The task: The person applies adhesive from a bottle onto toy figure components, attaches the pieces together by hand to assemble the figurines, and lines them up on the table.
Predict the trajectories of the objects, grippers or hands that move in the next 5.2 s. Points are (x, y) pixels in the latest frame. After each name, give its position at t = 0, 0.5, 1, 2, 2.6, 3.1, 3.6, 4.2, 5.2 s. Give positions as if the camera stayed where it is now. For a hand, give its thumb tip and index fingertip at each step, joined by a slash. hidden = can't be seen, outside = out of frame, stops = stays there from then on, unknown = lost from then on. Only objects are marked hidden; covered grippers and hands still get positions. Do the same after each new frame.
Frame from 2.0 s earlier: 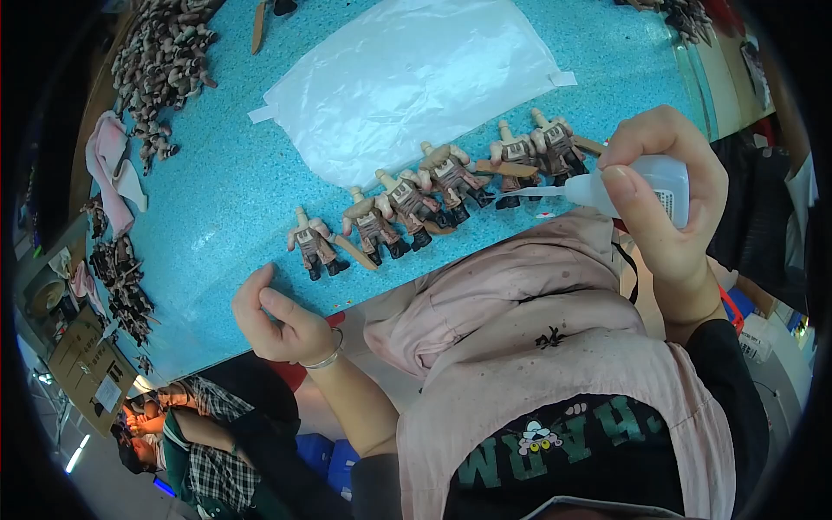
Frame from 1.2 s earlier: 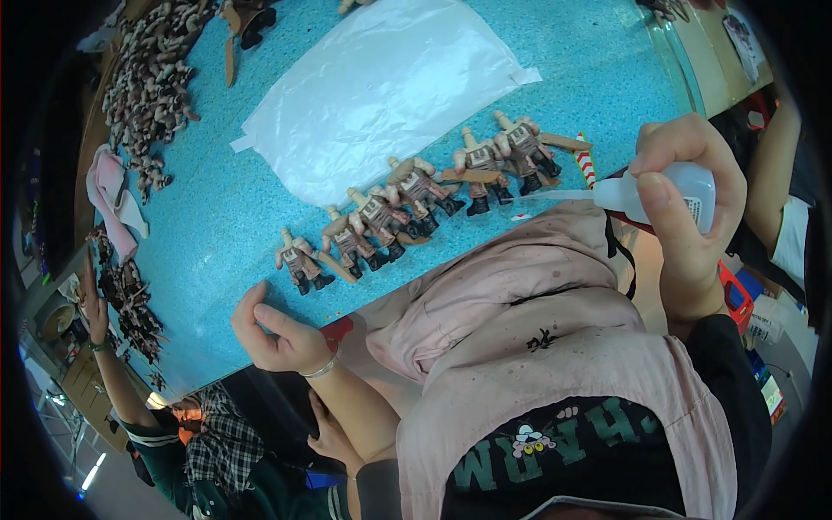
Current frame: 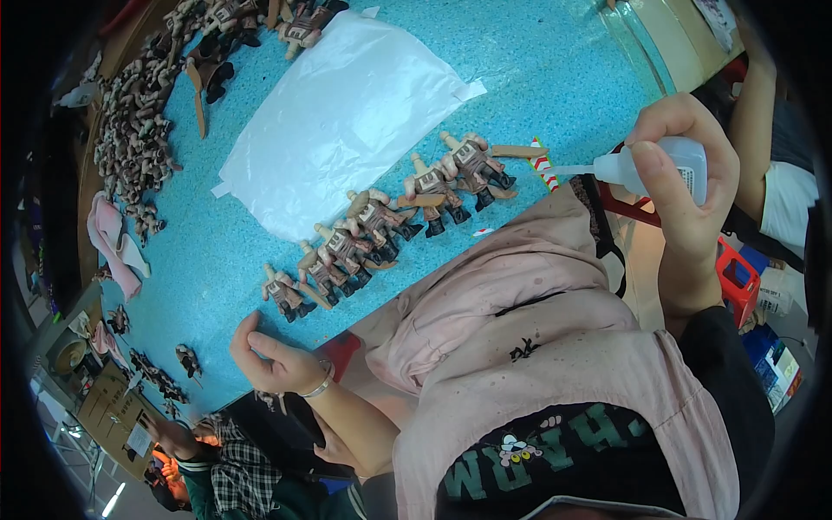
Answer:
translucent glue bottle: (657, 170) (645, 174) (665, 62) (69, 95) (69, 95) hidden hidden hidden hidden
toy warrior body with sword: (285, 292) (285, 292) (285, 292) (285, 292) (285, 292) (285, 292) (285, 292) (298, 301) (357, 341)
toy figure arm piece: hidden hidden hidden hidden hidden (213, 189) (221, 151) (356, 87) (368, 355)
left hand: (248, 334)/(250, 318) (251, 333)/(253, 315) (271, 319)/(272, 309) (290, 317)/(283, 311) (283, 317)/(279, 309) (288, 315)/(281, 310) (311, 317)/(263, 289) (325, 317)/(279, 296) (396, 357)/(334, 318)
right hand: (629, 153)/(632, 142) (613, 161)/(619, 155) (656, 40)/(631, 38) (116, 89)/(92, 90) (171, 140)/(158, 150) (234, 179)/(219, 185) (214, 167)/(218, 162) (349, 97)/(340, 82) (393, 361)/(361, 346)

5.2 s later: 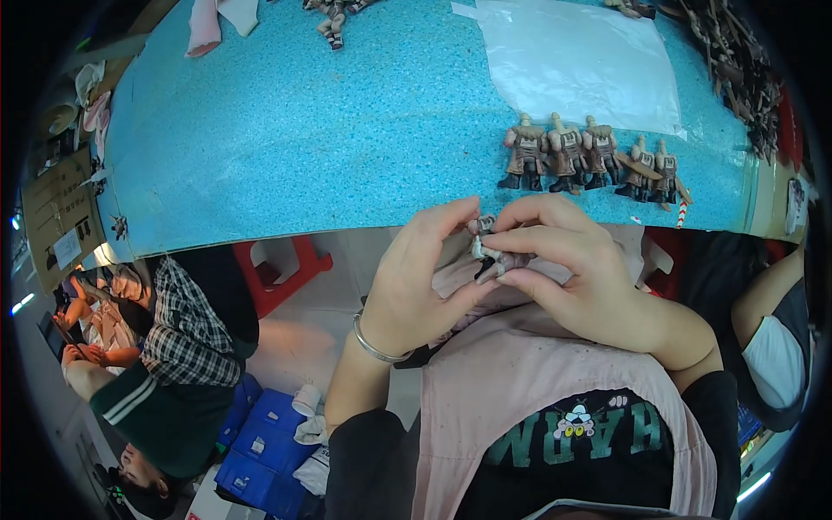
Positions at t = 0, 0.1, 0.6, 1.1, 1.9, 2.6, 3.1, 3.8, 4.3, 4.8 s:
toy warrior body with sword: (486, 239) (487, 240) (492, 239) (487, 241) (474, 242) (522, 280) (517, 253) (537, 260) (423, 179) (407, 176)
toy figure arm piece: (491, 259) (492, 259) (498, 261) (495, 262) (482, 255) (503, 270) (517, 266) (529, 272) (434, 194) (420, 186)
left hand: (488, 280)/(474, 202) (489, 280)/(475, 204) (497, 286)/(479, 211) (496, 291)/(477, 218) (452, 261)/(443, 230) (507, 281)/(505, 253) (524, 297)/(501, 217) (545, 299)/(528, 241) (451, 206)/(433, 169) (433, 190)/(411, 157)
right hand: (511, 279)/(499, 244) (510, 279)/(496, 247) (511, 276)/(497, 247) (506, 285)/(487, 250) (501, 277)/(497, 223) (530, 268)/(539, 284) (524, 286)/(526, 237) (540, 276)/(526, 228) (432, 7)/(403, 3) (378, 27)/(361, 12)

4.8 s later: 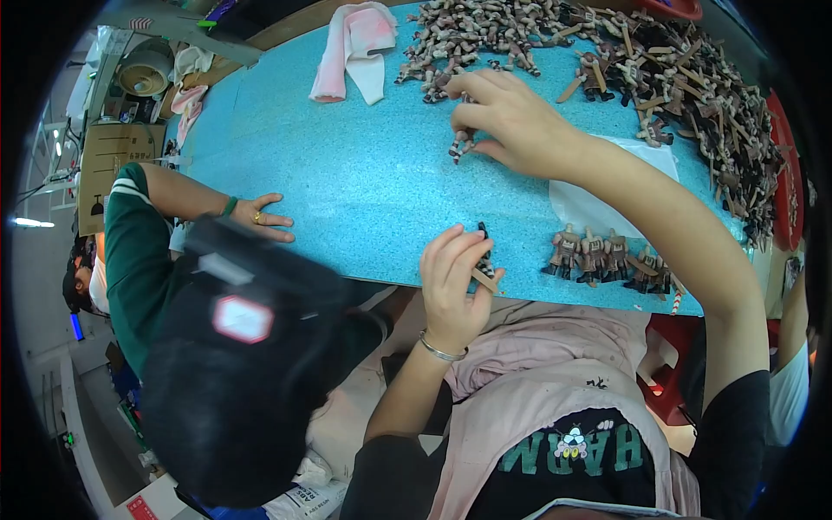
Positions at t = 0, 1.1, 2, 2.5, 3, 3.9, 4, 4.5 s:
toy warrior body with sword: (482, 256) (301, 166) stops
toy warrior body with sword: (564, 252) (540, 256) (545, 293) (540, 296) (542, 299) (529, 302) (528, 302) (540, 326)
toy figure arm piece: (460, 140) (667, 178) (601, 260) (538, 315) (540, 315) (529, 311) (530, 311) (530, 322)
left hand: (493, 270)/(486, 243) (530, 288)/(546, 232) (538, 325)/(535, 266) (543, 334)/(539, 279) (531, 319)/(537, 282) (503, 309)/(505, 279) (505, 307)/(509, 278) (535, 333)/(544, 316)
right hand: (479, 136)/(471, 121) (654, 181)/(655, 162) (614, 253)/(584, 247) (554, 328)/(548, 303) (553, 329)/(550, 304) (550, 328)/(541, 326) (550, 329)/(543, 327) (547, 338)/(550, 328)

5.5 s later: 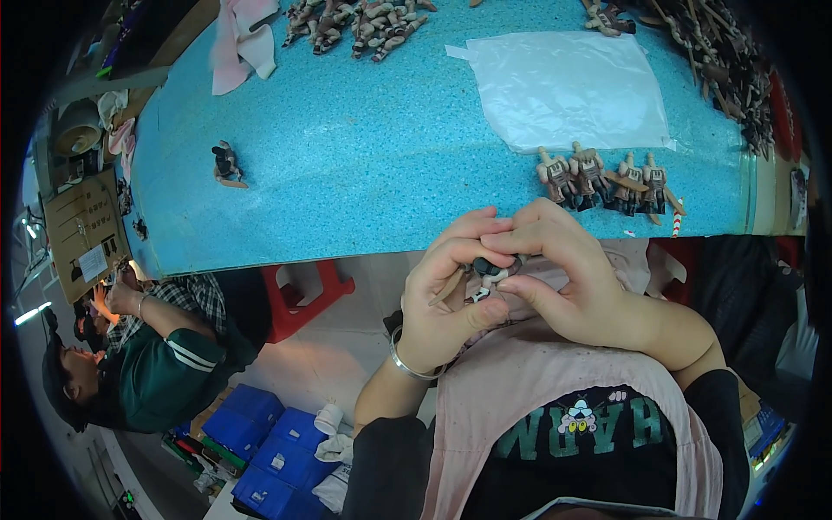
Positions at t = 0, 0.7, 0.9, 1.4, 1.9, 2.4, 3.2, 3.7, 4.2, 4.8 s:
toy warrior body with sword: (489, 273) (285, 171) (250, 177) (225, 180) stops
toy warrior body with sword: (556, 178) (556, 178) (556, 178) (556, 178) (556, 178) (533, 192) (508, 252) (509, 248) (512, 247) (500, 249)
toy figure arm piece: (491, 283) (300, 177) hidden hidden hidden hidden hidden hidden hidden hidden
toy figure arm piece: hidden hidden (387, 29) outside (594, 31) (600, 75) (580, 203) (510, 273) (512, 272) (503, 265)
left hand: (514, 319)/(505, 260) (321, 179)/(296, 161) (280, 177)/(252, 158) (482, 200)/(460, 144) (544, 218)/(558, 167) (513, 232)/(517, 175) (490, 283)/(485, 224) (506, 291)/(504, 234) (509, 293)/(507, 237) (484, 268)/(482, 242)
right hand: (507, 285)/(493, 246) (426, 54)/(402, 44) (410, 42)/(394, 35) outside (598, 47)/(590, 16) (595, 82)/(591, 64) (597, 194)/(565, 185) (530, 285)/(516, 258) (531, 281)/(520, 256) (531, 276)/(523, 240)

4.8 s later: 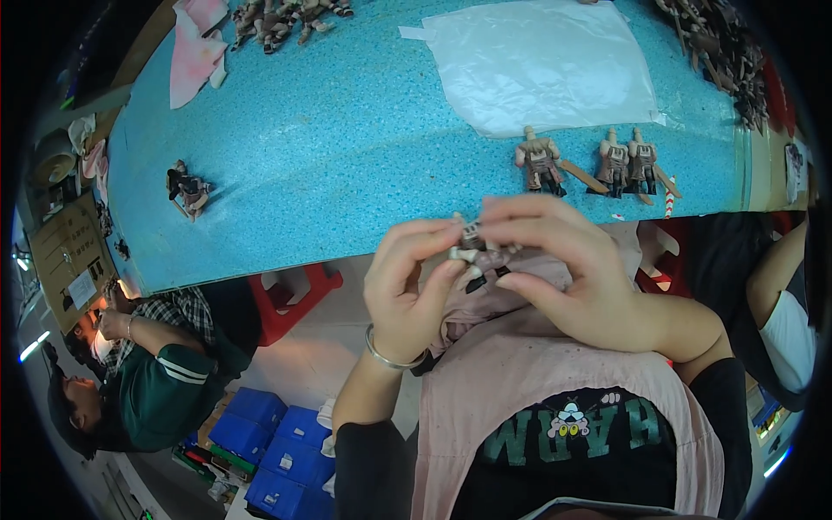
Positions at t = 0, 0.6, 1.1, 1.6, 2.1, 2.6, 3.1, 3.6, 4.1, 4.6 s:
toy warrior body with sword: (473, 246) (484, 277) (476, 258) (475, 271) (450, 252) (224, 187) (190, 196) stops
toy warrior body with sword: (538, 162) (538, 162) (538, 162) (538, 162) (538, 162) (538, 162) (538, 162) (531, 179) (515, 180) (499, 217)
toy figure arm piece: (481, 259) (471, 270) (463, 263) (476, 281) (455, 263) (233, 195) hidden hidden hidden hidden
toy figure arm piece: hidden hidden hidden hidden hidden hidden outside (589, 32) (574, 48) (540, 163)
left hand: (461, 262)/(457, 235) (462, 266)/(464, 245) (480, 279)/(460, 231) (497, 319)/(487, 246) (470, 289)/(455, 230) (251, 184)/(228, 173) (342, 198)/(320, 155) (520, 213)/(527, 149) (497, 221)/(495, 156) (498, 252)/(476, 184)
right hand: (512, 270)/(500, 232) (505, 272)/(513, 289) (488, 285)/(494, 261) (495, 285)/(467, 236) (491, 257)/(454, 212) outside outside (578, 33)/(572, 13) (572, 52)/(571, 35) (566, 155)/(533, 152)

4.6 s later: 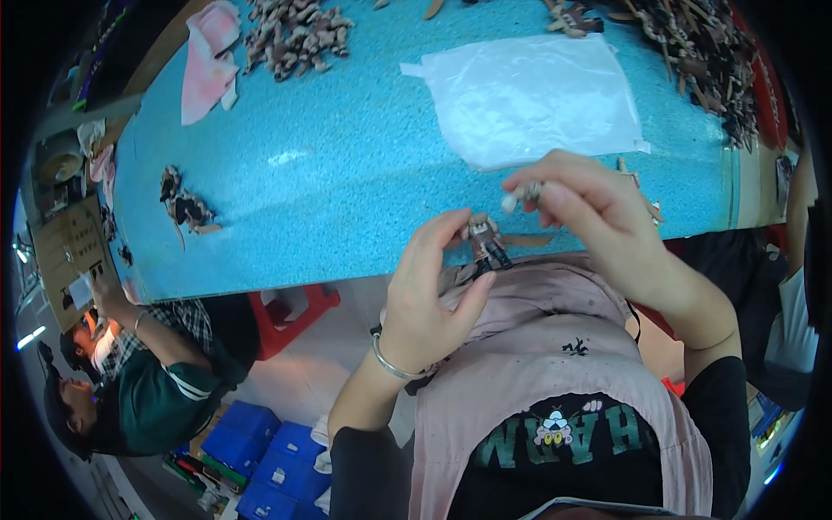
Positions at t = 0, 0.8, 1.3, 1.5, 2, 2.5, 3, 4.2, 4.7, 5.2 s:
toy warrior body with sword: (486, 244) (487, 230) (487, 236) (477, 241) (456, 263) (473, 291) (474, 281) (461, 277) (456, 260) (195, 200)
toy figure arm piece: (524, 196) (491, 251) (489, 256) (488, 250) (477, 277) (463, 286) (463, 274) (465, 285) (463, 265) hidden
left hand: (487, 276)/(467, 214) (483, 270)/(476, 219) (473, 250)/(476, 223) (459, 248)/(459, 222) (436, 292)/(416, 242) (466, 283)/(468, 243) (474, 291)/(460, 251) (478, 312)/(468, 253) (486, 276)/(465, 229) (209, 191)/(188, 184)
right hand: (547, 188)/(517, 186) (511, 265)/(493, 240) (509, 262)/(494, 239) (509, 258)/(494, 209) (501, 274)/(476, 263) (492, 291)/(502, 291) (485, 283)/(498, 280) (480, 287)/(457, 250) (482, 258)/(454, 219) unknown

